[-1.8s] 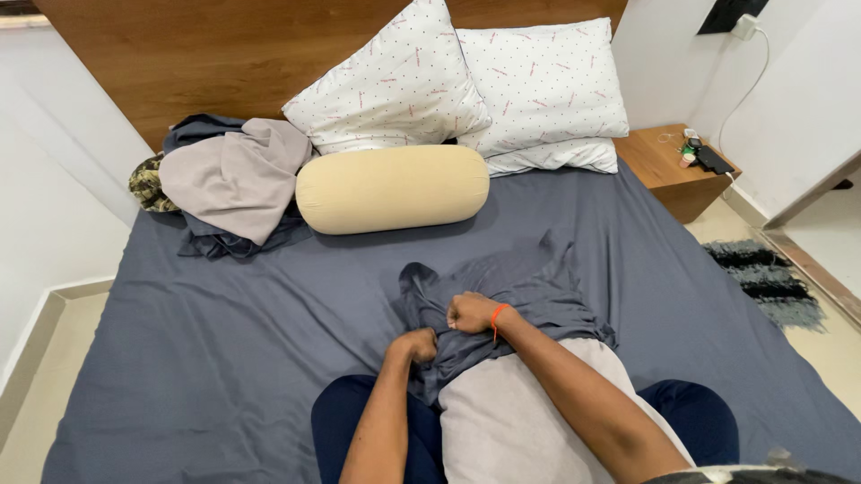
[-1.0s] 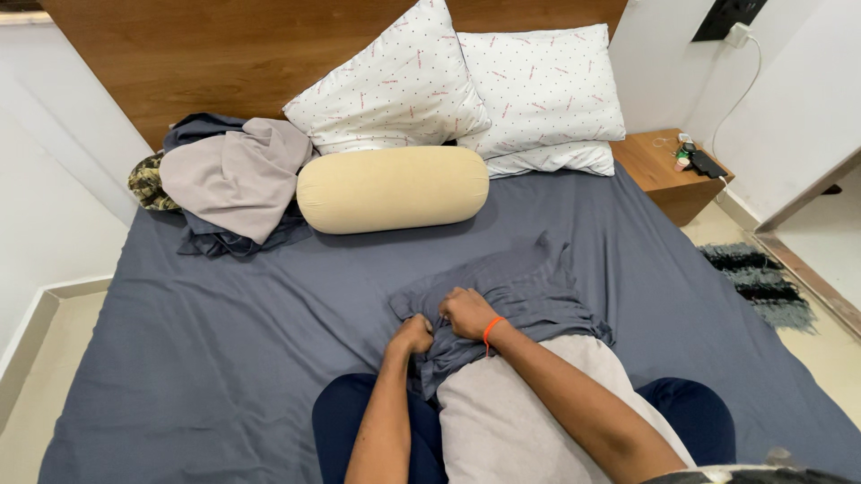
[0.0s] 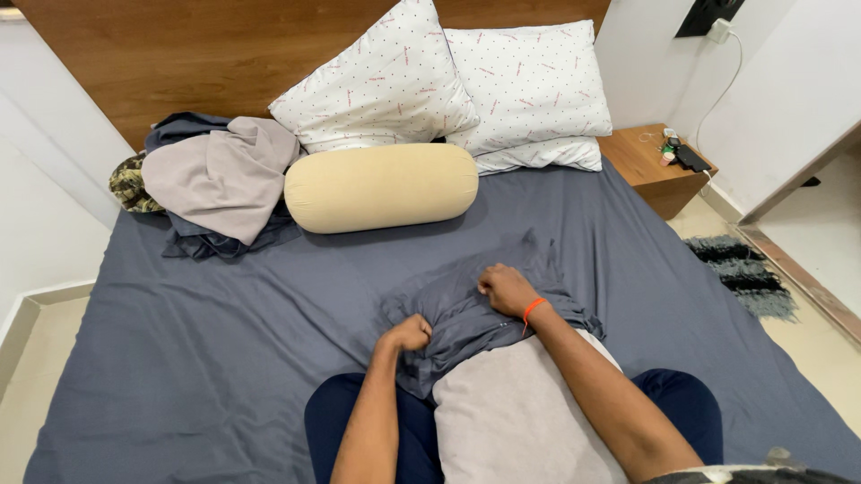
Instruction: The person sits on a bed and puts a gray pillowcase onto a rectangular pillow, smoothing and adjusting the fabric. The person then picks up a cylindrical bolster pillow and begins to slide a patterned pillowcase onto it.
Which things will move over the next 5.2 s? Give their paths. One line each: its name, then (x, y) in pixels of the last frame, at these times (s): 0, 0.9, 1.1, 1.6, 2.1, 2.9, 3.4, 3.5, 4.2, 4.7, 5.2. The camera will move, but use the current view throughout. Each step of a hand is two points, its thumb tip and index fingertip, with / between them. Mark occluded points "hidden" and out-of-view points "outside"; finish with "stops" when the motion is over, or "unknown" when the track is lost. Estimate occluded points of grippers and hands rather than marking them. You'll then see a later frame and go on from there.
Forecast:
dark gray pillowcase: (478, 307) (492, 301) (494, 304) (505, 295) (497, 195) (466, 280) (471, 285) (474, 283) (478, 295) (475, 300) (482, 300)
light beige rectangular pillow: (511, 393) (517, 385) (514, 386) (523, 386) (486, 352) (512, 375) (506, 382) (513, 386) (518, 389) (520, 386) (529, 389)
left hand: (425, 342)/(427, 347) (430, 336)/(441, 320) (429, 337)/(436, 329) (446, 329)/(440, 307) (536, 244)/(525, 208) (487, 329)/(474, 295) (478, 333)/(482, 307) (481, 337)/(480, 306) (519, 348)/(505, 334) (540, 321)/(533, 305) (555, 329)/(546, 333)
right hand: (489, 290)/(487, 291) (565, 302)/(562, 293) (563, 308)/(560, 304) (563, 307)/(572, 305) (512, 339)/(504, 315) (540, 334)/(541, 293) (540, 344)/(553, 317) (543, 336)/(548, 304) (558, 319)/(548, 319) (556, 321)/(556, 322) (553, 327)/(546, 307)

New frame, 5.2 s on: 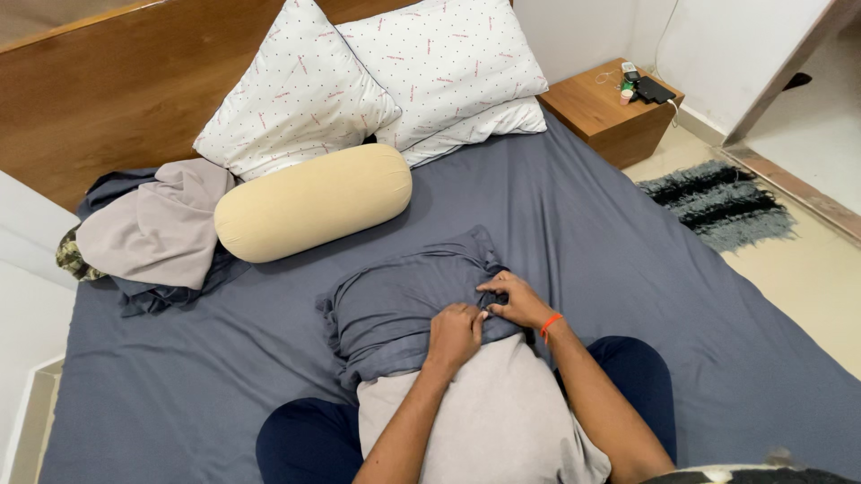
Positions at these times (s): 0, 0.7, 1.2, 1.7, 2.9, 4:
dark gray pillowcase: (410, 298) (414, 294) (407, 283) (426, 289) (437, 288) (421, 288)
light beige rectangular pillow: (468, 376) (464, 378) (460, 370) (469, 382) (461, 381) (432, 389)
left hand: (482, 314)/(476, 319) (457, 320)/(460, 317) (448, 307)/(444, 306) (460, 309)/(456, 313) (427, 308)/(427, 307) (357, 326)/(356, 315)
right hand: (490, 309)/(480, 290) (491, 302)/(494, 303) (477, 308)/(477, 301) (488, 299)/(493, 300) (464, 300)/(463, 297) (391, 318)/(397, 313)

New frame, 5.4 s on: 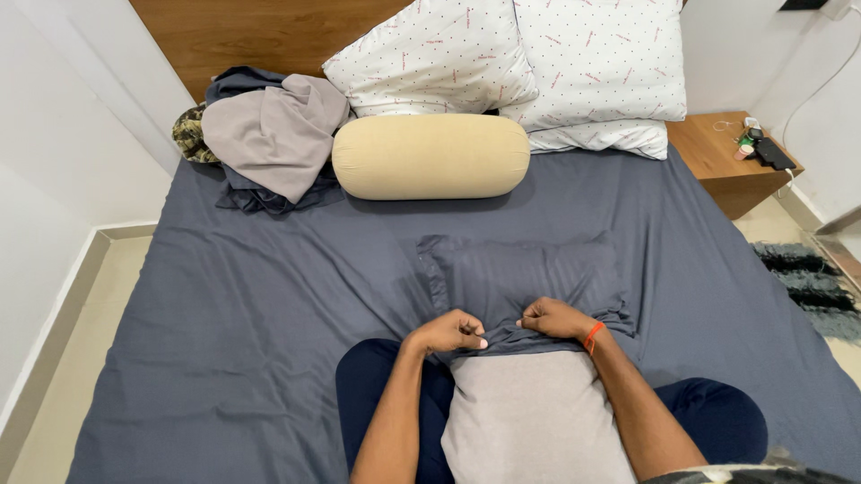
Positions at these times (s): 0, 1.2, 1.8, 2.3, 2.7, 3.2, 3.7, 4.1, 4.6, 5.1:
dark gray pillowcase: (525, 285) (521, 292) (524, 298) (524, 282) (536, 243) (534, 255) (530, 258) (538, 266) (544, 265) (536, 237)
light beige rectangular pillow: (531, 376) (543, 382) (546, 385) (540, 368) (532, 321) (530, 335) (534, 338) (542, 347) (542, 340) (535, 318)
left hand: (485, 349)/(472, 350) (502, 311)/(477, 319) (498, 328)/(469, 339) (474, 303)/(454, 284) (473, 307)/(457, 270) (484, 305)/(489, 273) (506, 323)/(499, 283) (506, 334)/(502, 286) (502, 308)/(490, 298) (493, 295)/(485, 289)
right hand: (517, 324)/(541, 333) (587, 325)/(584, 313) (590, 328)/(599, 340) (606, 308)/(609, 293) (562, 304)/(570, 276) (558, 334)/(555, 331) (597, 328)/(592, 315) (617, 360)/(604, 330) (600, 342)/(606, 322) (602, 315)/(601, 299)

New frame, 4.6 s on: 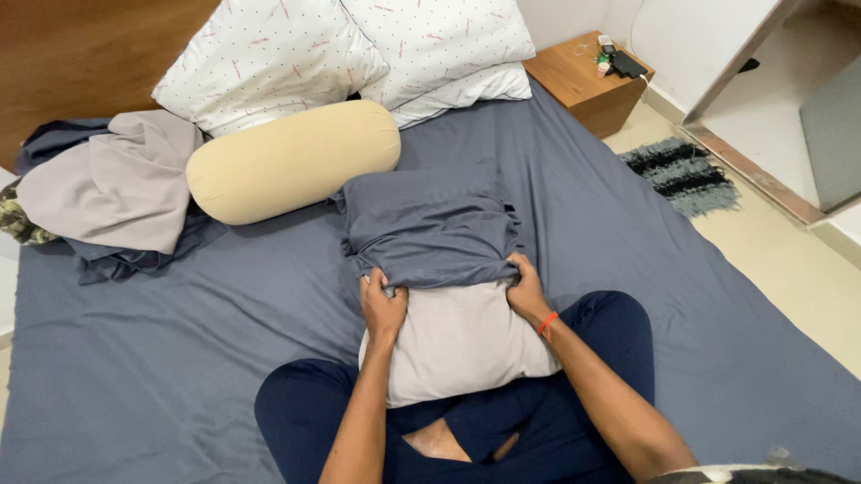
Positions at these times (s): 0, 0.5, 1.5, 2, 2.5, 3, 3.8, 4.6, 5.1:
dark gray pillowcase: (428, 229) (412, 204) (420, 206) (422, 211) (426, 213) (418, 218) (406, 221) (412, 201) (456, 205)
light beige rectangular pillow: (447, 298) (435, 281) (447, 288) (449, 301) (447, 293) (444, 298) (431, 301) (439, 274) (443, 287)
left hand: (399, 283)/(384, 277) (389, 273)/(378, 270) (452, 257)/(445, 243) (452, 268)/(448, 272) (398, 265)/(402, 258) (400, 279)/(389, 274) (379, 294)/(376, 275) (404, 277)/(382, 241) (500, 310)/(491, 275)
right hand: (502, 281)/(501, 261) (496, 257)/(490, 243) (490, 245)/(490, 242) (493, 261)/(481, 234) (488, 243)/(485, 238) (487, 245)/(484, 240) (488, 244)/(479, 237) (491, 244)/(490, 232) (538, 240)/(534, 237)

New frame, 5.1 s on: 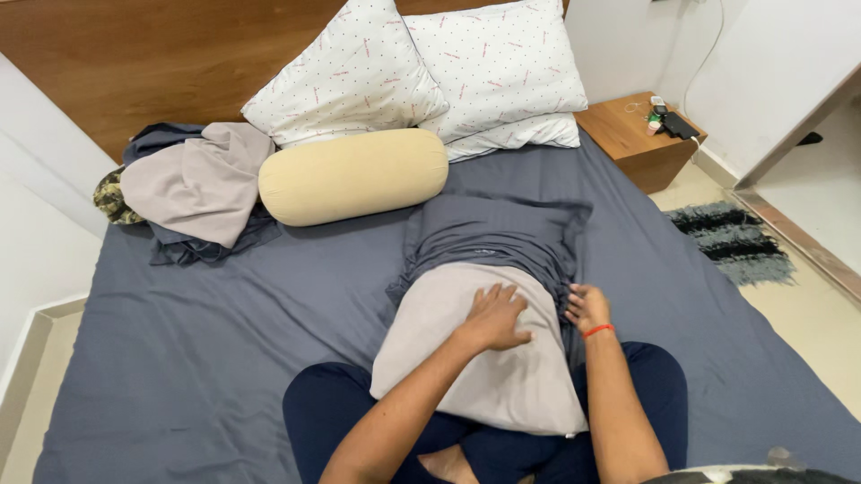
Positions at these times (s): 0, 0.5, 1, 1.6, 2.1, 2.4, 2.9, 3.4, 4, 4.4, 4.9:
dark gray pillowcase: (495, 235) (490, 228) (487, 238) (486, 236) (481, 238) (481, 240) (479, 246) stops
left hand: (532, 340)/(525, 304) (508, 338)/(502, 302) (503, 328)/(496, 297) (434, 289)/(398, 264) (415, 280)/(422, 272) (420, 299)/(422, 287) (427, 305)/(429, 294) (471, 304)/(477, 296) (466, 296)/(465, 300) (464, 298)/(464, 300) (473, 309)/(466, 311)
right hand: (572, 279)/(568, 276) (533, 270)/(534, 266) (532, 312)/(534, 299) (478, 299)/(475, 297) (452, 294)/(445, 275) (457, 296)/(452, 285) (513, 308)/(511, 286) (538, 333)/(536, 317) (532, 329)/(532, 318) (526, 305)/(518, 291) (532, 303)/(537, 296)

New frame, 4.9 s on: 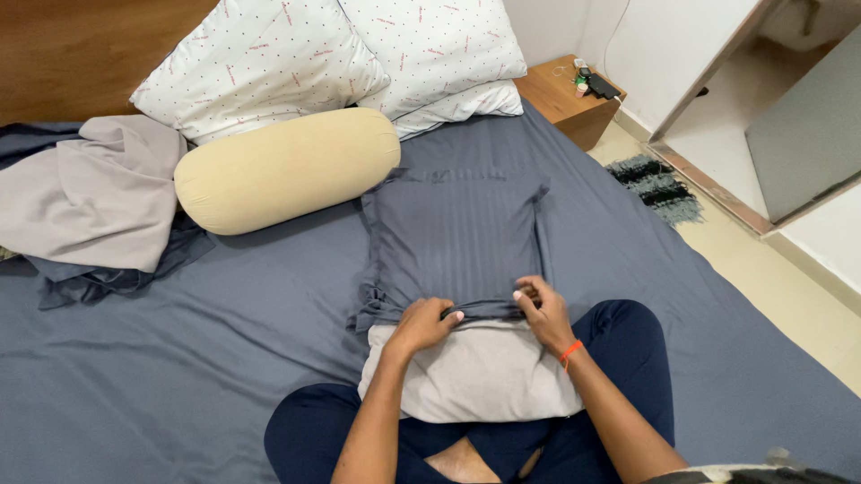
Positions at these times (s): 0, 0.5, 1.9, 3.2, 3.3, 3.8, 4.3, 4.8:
dark gray pillowcase: (455, 246) (460, 243) (466, 221) (466, 203) (462, 204) (460, 220) (465, 220) (463, 227)
light beige rectangular pillow: (464, 328) (468, 318) (466, 298) (477, 261) (475, 259) (476, 286) (482, 283) (473, 300)
left hand: (459, 311)/(451, 314) (414, 298)/(383, 269) (378, 311)/(398, 288) (409, 291)/(392, 308) (413, 300)/(399, 320) (407, 314)/(391, 333) (494, 318)/(491, 300) (512, 347)/(516, 313)
right hand: (517, 294)/(518, 285) (515, 282)/(525, 273) (520, 265)/(509, 256) (478, 299)/(457, 269) (467, 294)/(454, 263) (440, 351)/(425, 316) (545, 279)/(542, 261) (533, 290)/(539, 283)

